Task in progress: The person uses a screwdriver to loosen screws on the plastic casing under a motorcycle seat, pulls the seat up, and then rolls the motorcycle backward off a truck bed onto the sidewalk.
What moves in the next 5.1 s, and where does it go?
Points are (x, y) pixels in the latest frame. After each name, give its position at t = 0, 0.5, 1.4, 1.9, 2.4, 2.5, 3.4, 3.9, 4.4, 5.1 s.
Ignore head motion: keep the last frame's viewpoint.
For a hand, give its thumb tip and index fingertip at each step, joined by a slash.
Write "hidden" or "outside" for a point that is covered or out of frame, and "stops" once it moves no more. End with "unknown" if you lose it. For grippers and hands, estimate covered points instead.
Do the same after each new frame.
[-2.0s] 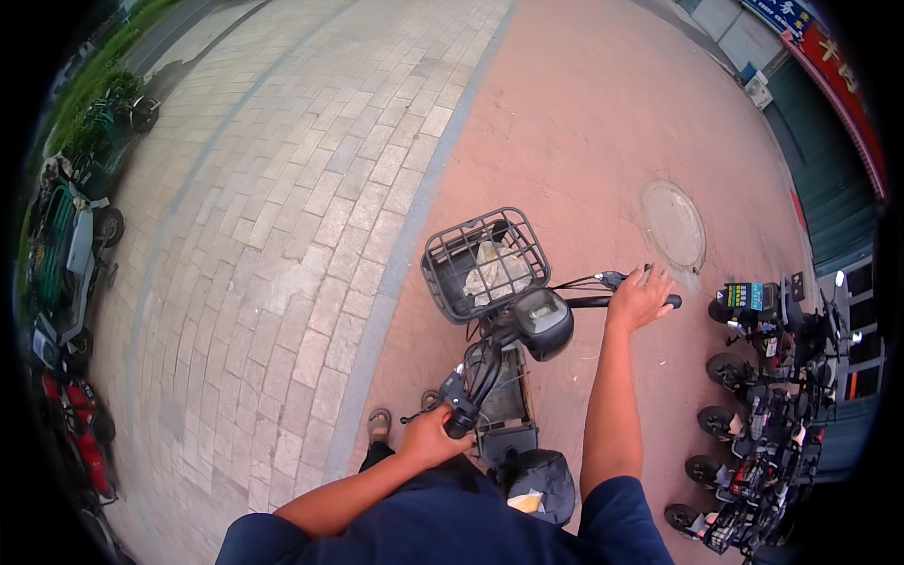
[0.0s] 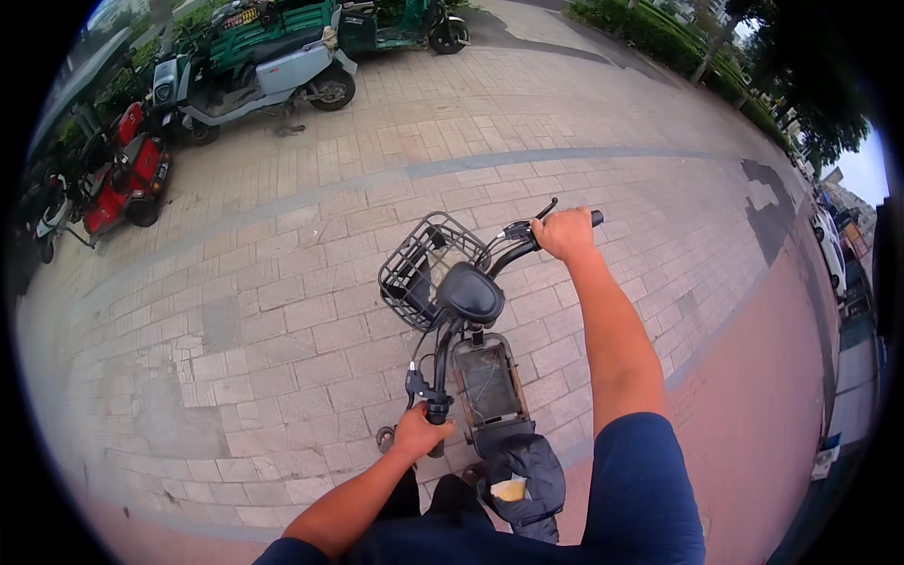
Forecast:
black electric scooter with wire basket: (470, 295) (295, 217) (142, 232) (101, 237) (71, 262) (67, 268) (46, 293) (39, 296) (34, 298) hidden
left hand: (452, 424)/(437, 415) (307, 334)/(305, 333) (163, 296)/(170, 304) (109, 284)/(114, 293) (78, 297)/(82, 308) (73, 302)/(78, 312) (46, 320)/(48, 325) (38, 328)/(39, 329) (34, 331)/(35, 331) unknown
right hand: (533, 222)/(553, 233) (333, 138)/(352, 144) (145, 171)/(155, 169) (107, 188)/(114, 185) (72, 224)/(79, 218) (67, 230)/(74, 224) (49, 257)/(54, 254) (44, 264)/(48, 262) (38, 270)/(41, 269) (31, 277)/(34, 276)

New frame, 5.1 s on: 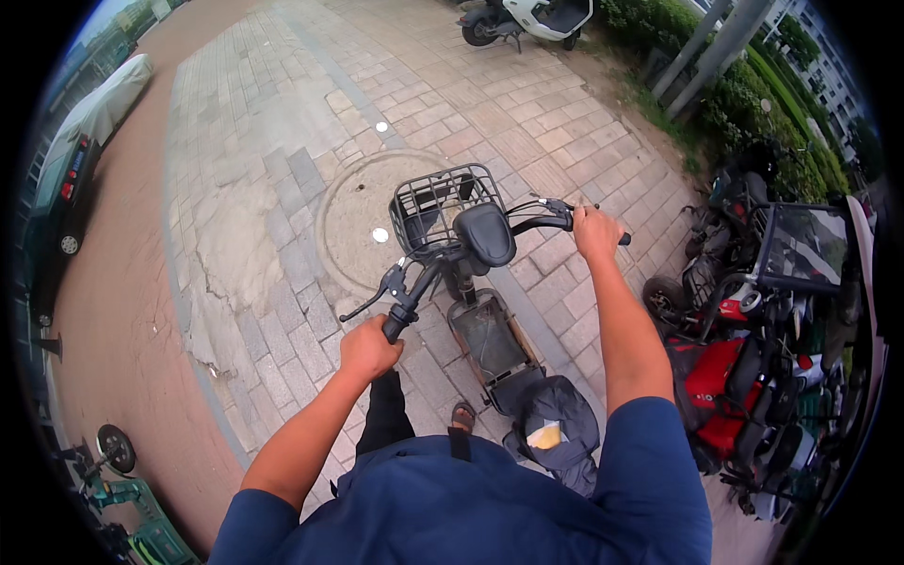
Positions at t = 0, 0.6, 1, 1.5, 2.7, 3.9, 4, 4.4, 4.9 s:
black electric scooter with wire basket: (484, 236) (412, 108) (393, 59) (395, 15) outside outside outside outside (402, 9)
left hand: (401, 345)/(388, 330) (341, 191)/(335, 173) (318, 114)/(323, 106) (344, 55)/(347, 54) (378, 23)/(377, 25) (365, 32)/(368, 33) (359, 31)/(361, 31) (350, 32)/(352, 32) (339, 37)/(342, 37)
right hand: (581, 207)/(585, 222) (495, 85)/(503, 100) (457, 46)/(474, 50) (343, 261)/(347, 280) (291, 236)/(297, 247) (294, 235)/(300, 246) (302, 233)/(307, 243) (372, 167)/(402, 170) (410, 145)/(438, 139)

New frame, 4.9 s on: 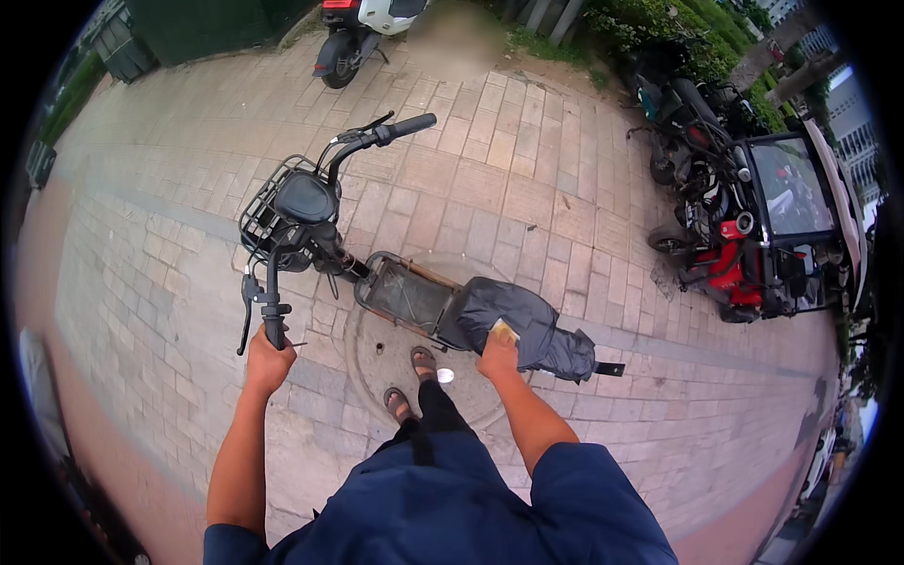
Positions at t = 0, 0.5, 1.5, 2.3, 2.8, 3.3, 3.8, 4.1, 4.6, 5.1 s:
black electric scooter with wire basket: (305, 201) (305, 203) (206, 171) (127, 143) (99, 151) (77, 164) (57, 186) (51, 189) (41, 203) (35, 210)
left hand: (287, 345)/(283, 333) (284, 347)/(274, 339) (181, 275)/(183, 276) (109, 205)/(111, 207) (87, 201)/(89, 203) (72, 200)/(74, 203) (51, 216)/(53, 217) (45, 217)/(47, 219) (37, 230)/(38, 231) unknown
right hand: (480, 361)/(496, 330) (446, 238)/(457, 206) (284, 112)/(285, 107) (170, 92)/(170, 90) (128, 105)/(128, 103) (94, 123)/(93, 122) (71, 150)/(71, 150) (65, 156)/(65, 155) (52, 174)/(52, 173) (44, 184)/(44, 183)

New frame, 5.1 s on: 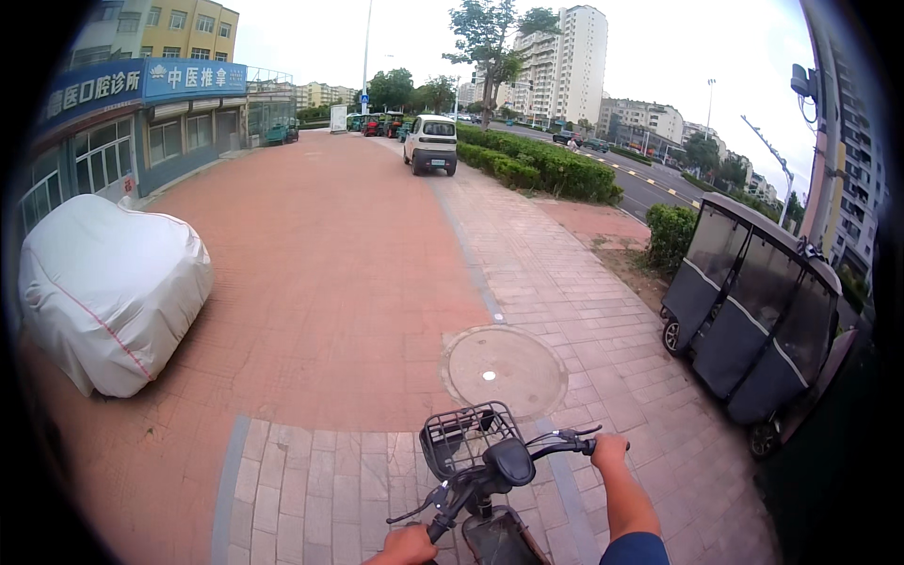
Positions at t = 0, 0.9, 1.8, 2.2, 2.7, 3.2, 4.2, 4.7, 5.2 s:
black electric scooter with wire basket: (508, 463) (394, 276) (370, 209) (367, 195) (364, 181) (366, 170) (364, 158) (362, 151) (360, 147)
left hand: (431, 545)/(428, 538) (341, 298)/(340, 302) (337, 220)/(336, 223) (336, 202)/(337, 205) (340, 187)/(340, 190) (343, 169)/(342, 172) (347, 161)/(347, 163) (348, 155)/(348, 156) (347, 149)/(347, 150)
right hand: (596, 449)/(598, 445) (451, 284)/(452, 283) (404, 213)/(405, 212) (396, 200)/(397, 199) (389, 182)/(390, 181) (386, 177)/(388, 176) (381, 159)/(381, 158) (377, 150)/(377, 150) (373, 148)/(374, 147)

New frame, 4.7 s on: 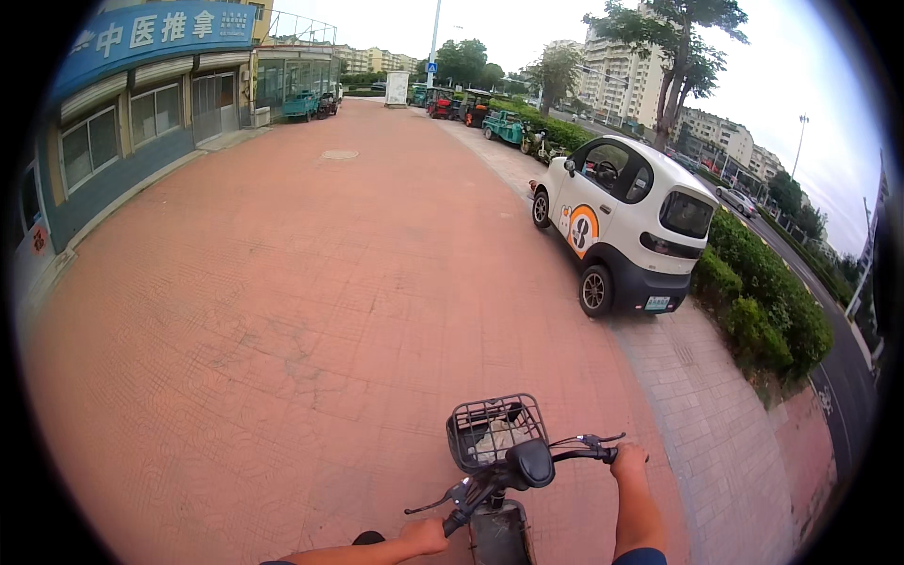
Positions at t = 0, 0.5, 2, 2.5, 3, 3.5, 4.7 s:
black electric scooter with wire basket: (530, 465) (482, 310) (468, 175) (469, 158) (475, 149) (478, 143) (492, 136)
left hand: (446, 539)/(444, 533) (412, 338)/(412, 340) (435, 175)/(435, 177) (441, 158)/(441, 159) (451, 148)/(451, 149) (457, 141)/(457, 143) (474, 134)/(474, 135)
right hand: (620, 459)/(621, 454) (551, 329)/(554, 326) (497, 186)/(499, 186) (492, 167)/(493, 167) (494, 156)/(495, 156) (494, 149)/(495, 150) (506, 141)/(506, 142)

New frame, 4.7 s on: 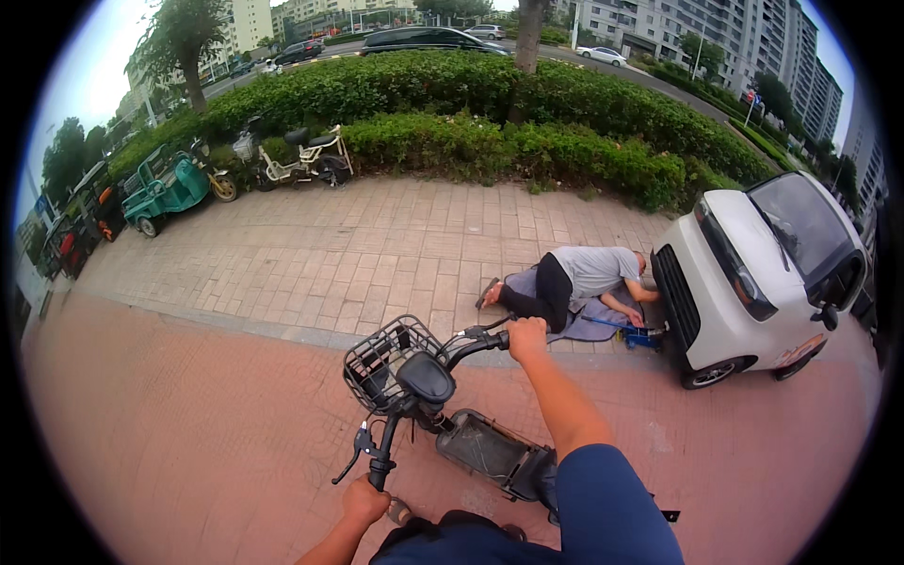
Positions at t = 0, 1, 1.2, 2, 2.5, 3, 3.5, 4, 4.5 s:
black electric scooter with wire basket: (425, 380) (303, 217) (296, 200) (286, 151) (269, 146) (244, 142) (225, 144) (201, 153) (182, 159)
left hand: (383, 492)/(375, 483) (248, 272)/(249, 274) (239, 245)/(241, 247) (244, 177)/(245, 180) (236, 175)/(236, 180) (224, 169)/(222, 175) (213, 170)/(211, 175) (197, 171)/(195, 176) (180, 177)/(179, 183)
right hand: (517, 338)/(514, 335) (374, 204)/(376, 201) (362, 191)/(364, 188) (333, 143)/(335, 141) (304, 131)/(304, 130) (272, 124)/(272, 125) (246, 125)/(246, 126) (217, 134)/(217, 134) (197, 140)/(196, 140)

